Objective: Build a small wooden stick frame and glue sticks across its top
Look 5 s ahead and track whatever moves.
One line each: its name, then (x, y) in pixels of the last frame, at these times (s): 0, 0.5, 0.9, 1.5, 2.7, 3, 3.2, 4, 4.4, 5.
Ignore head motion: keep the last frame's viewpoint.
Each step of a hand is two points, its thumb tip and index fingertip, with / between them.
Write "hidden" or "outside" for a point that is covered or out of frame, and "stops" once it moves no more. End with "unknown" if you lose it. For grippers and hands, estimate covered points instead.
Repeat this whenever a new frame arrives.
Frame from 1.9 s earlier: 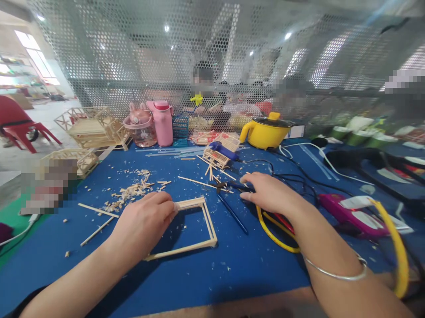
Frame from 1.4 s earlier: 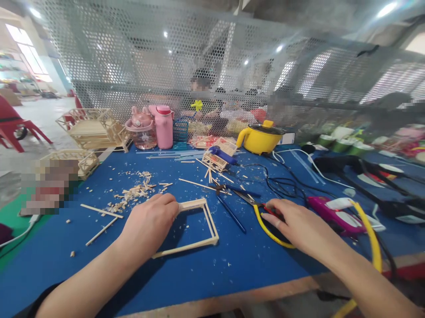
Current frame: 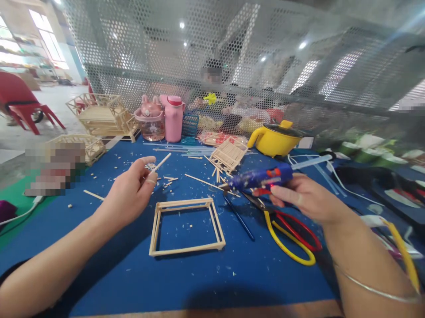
blue hot glue gun: (262, 179) (251, 189) (249, 189) (257, 179) (193, 200) (188, 197) (188, 197) (189, 199) (187, 201) (256, 140)
thin wooden stick: (158, 166) (161, 181) (162, 181) (158, 173) (154, 161) (153, 160) (152, 161) (154, 162) (155, 162) (168, 165)
left hand: (157, 175)/(158, 165) (163, 186)/(156, 199) (165, 187)/(158, 200) (160, 177)/(155, 193) (149, 168)/(158, 167) (149, 168)/(157, 168) (149, 168)/(158, 168) (150, 169)/(159, 170) (151, 170)/(160, 170) (157, 172)/(169, 165)
right hand: (264, 184)/(258, 190) (253, 199)/(248, 200) (251, 199)/(253, 205) (259, 191)/(256, 197) (192, 210)/(194, 211) (188, 207)/(193, 216) (186, 207)/(192, 215) (189, 210)/(183, 197) (188, 212)/(180, 197) (255, 144)/(253, 142)

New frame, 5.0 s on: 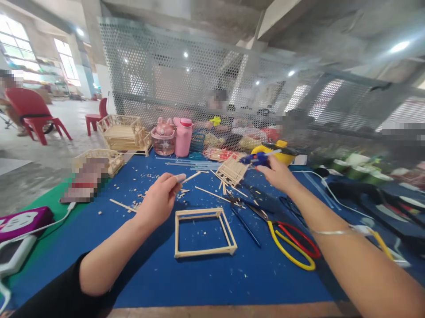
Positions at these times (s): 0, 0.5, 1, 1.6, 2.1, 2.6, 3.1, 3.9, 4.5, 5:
blue hot glue gun: (257, 159) (248, 164) (240, 167) stops
thin wooden stick: (187, 179) (205, 202) (202, 212) (200, 211) (200, 212) (212, 212) (217, 211) (202, 213) (186, 213) (186, 213)
left hand: (178, 184)/(187, 179) (190, 202)/(203, 188) (173, 186)/(171, 167) (175, 204)/(173, 186) (175, 202)/(173, 186) (206, 214)/(215, 191) (210, 212)/(215, 193) (173, 228)/(156, 203) (175, 233)/(159, 203) (174, 233)/(159, 203)
right hand: (257, 163)/(255, 160) (232, 176)/(226, 172) (227, 211)/(225, 214) (223, 211)/(222, 214) (222, 211)/(221, 211) (231, 208)/(222, 206) (228, 211)/(222, 217) (230, 206)/(224, 207) (194, 212)/(197, 218) (191, 214)/(196, 220)

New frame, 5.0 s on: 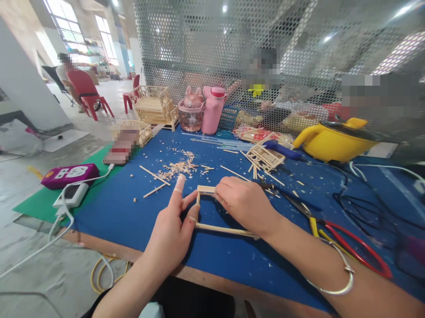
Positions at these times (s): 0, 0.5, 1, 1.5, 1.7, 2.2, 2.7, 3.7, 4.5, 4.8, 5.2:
thin wooden stick: (210, 190) (225, 193) hidden hidden hidden hidden hidden hidden hidden hidden hidden
thin wooden stick: (235, 173) (235, 173) (235, 173) (235, 173) (235, 173) (235, 173) (235, 174) (219, 186) (228, 184) (230, 185) (232, 186)
left hand: (196, 206)/(183, 175) (195, 204)/(185, 178) (191, 202)/(199, 188) (192, 202)/(197, 185) (193, 202)/(201, 186) (186, 196)/(181, 178) (162, 135)/(167, 131) (199, 184)/(204, 180) (197, 182)/(196, 182) stops
right hand: (214, 192)/(219, 198) (278, 204)/(265, 184) (261, 224)/(247, 190) (257, 221)/(249, 188) (256, 221)/(246, 190) (268, 218)/(270, 191) (252, 176)/(252, 172) (255, 198)/(247, 199) (282, 212)/(274, 200) (291, 216)/(284, 204) (292, 216)/(278, 200)

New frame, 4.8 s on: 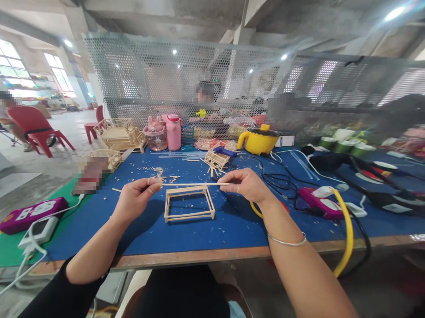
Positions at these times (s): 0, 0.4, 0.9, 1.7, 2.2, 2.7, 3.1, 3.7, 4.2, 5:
thin wooden stick: (191, 184) (189, 184) (186, 183) (222, 155) (185, 187) (180, 188) (220, 178) (217, 197) (194, 190) (193, 193)
left hand: (161, 185)/(162, 184) (160, 185)/(160, 184) (159, 189)/(156, 176) (182, 180)/(180, 172) (147, 177)/(165, 181) (153, 172)/(155, 172) (177, 202)/(183, 192) (179, 221)/(159, 192) (168, 196)/(161, 180) (161, 187)/(159, 178)
right hand: (220, 189)/(218, 184) (218, 188)/(214, 182) (216, 185)/(216, 182) (206, 164)/(201, 169) (198, 190)/(193, 191) (199, 198)/(199, 199) (207, 187)/(205, 194) (218, 199)/(214, 200) (219, 190)/(214, 187) (213, 192)/(211, 192)

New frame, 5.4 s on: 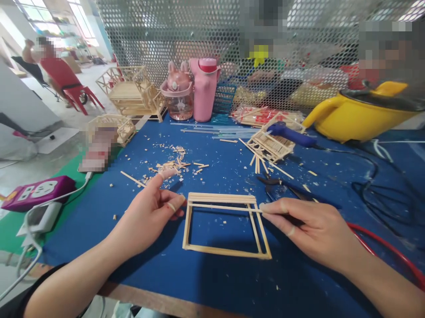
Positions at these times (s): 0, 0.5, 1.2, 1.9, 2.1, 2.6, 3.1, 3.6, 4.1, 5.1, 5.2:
blue-handled cutting pliers: (277, 186) (277, 186) (277, 186) (277, 186) (277, 186) (277, 186) (277, 186) (277, 186) (270, 182) (315, 145) (319, 149)
thin wooden stick: (226, 208) (230, 206) (225, 203) (224, 202) (224, 202) (223, 202) (211, 218) (253, 186) (238, 183) (292, 259) (309, 290)
left hand: (185, 195)/(178, 174) (193, 199)/(180, 173) (196, 200)/(180, 174) (191, 198)/(183, 177) (192, 198)/(182, 176) (190, 198)/(182, 178) (268, 227)/(255, 230) (237, 200)/(241, 203) (220, 195)/(226, 198) (287, 281)/(286, 264) (300, 314)/(302, 289)
right hand: (266, 214)/(257, 212) (263, 209)/(259, 209) (263, 203)/(262, 209) (263, 202)/(261, 207) (261, 203)/(258, 205) (264, 203)/(260, 206) (279, 226)/(265, 219) (318, 214)/(310, 189) (282, 206)/(286, 208) unknown

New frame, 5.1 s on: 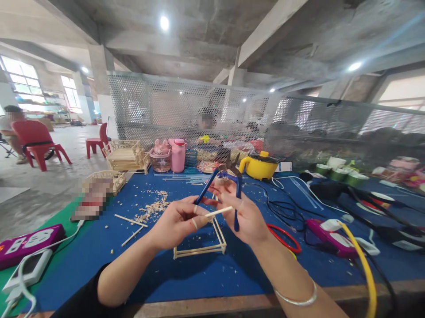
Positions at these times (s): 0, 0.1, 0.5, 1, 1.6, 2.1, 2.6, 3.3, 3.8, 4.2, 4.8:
blue-handled cutting pliers: (224, 179) (225, 181) (223, 195) (213, 204) (214, 207) (212, 209) (218, 190) hidden hidden hidden hidden
thin wooden stick: (214, 213) (219, 220) (194, 186) (199, 190) (201, 194) (200, 196) (185, 198) (204, 218) (195, 221) stops
left hand: (211, 216)/(216, 220) (214, 223)/(220, 226) (194, 192)/(196, 197) (199, 197)/(199, 206) (201, 201)/(200, 209) (202, 200)/(201, 217) (196, 199)/(179, 211) (201, 217)/(206, 194) (172, 216)/(167, 208) (175, 217)/(170, 211) (177, 220)/(165, 207)
right hand: (223, 192)/(218, 184) (215, 211)/(203, 182) (232, 211)/(216, 187) (227, 220)/(210, 195) (229, 223)/(210, 199) (225, 218)/(217, 209) (224, 204)/(215, 203) (211, 218)/(207, 220) (215, 220)/(212, 226) (212, 217)/(211, 222) (220, 215)/(216, 208)

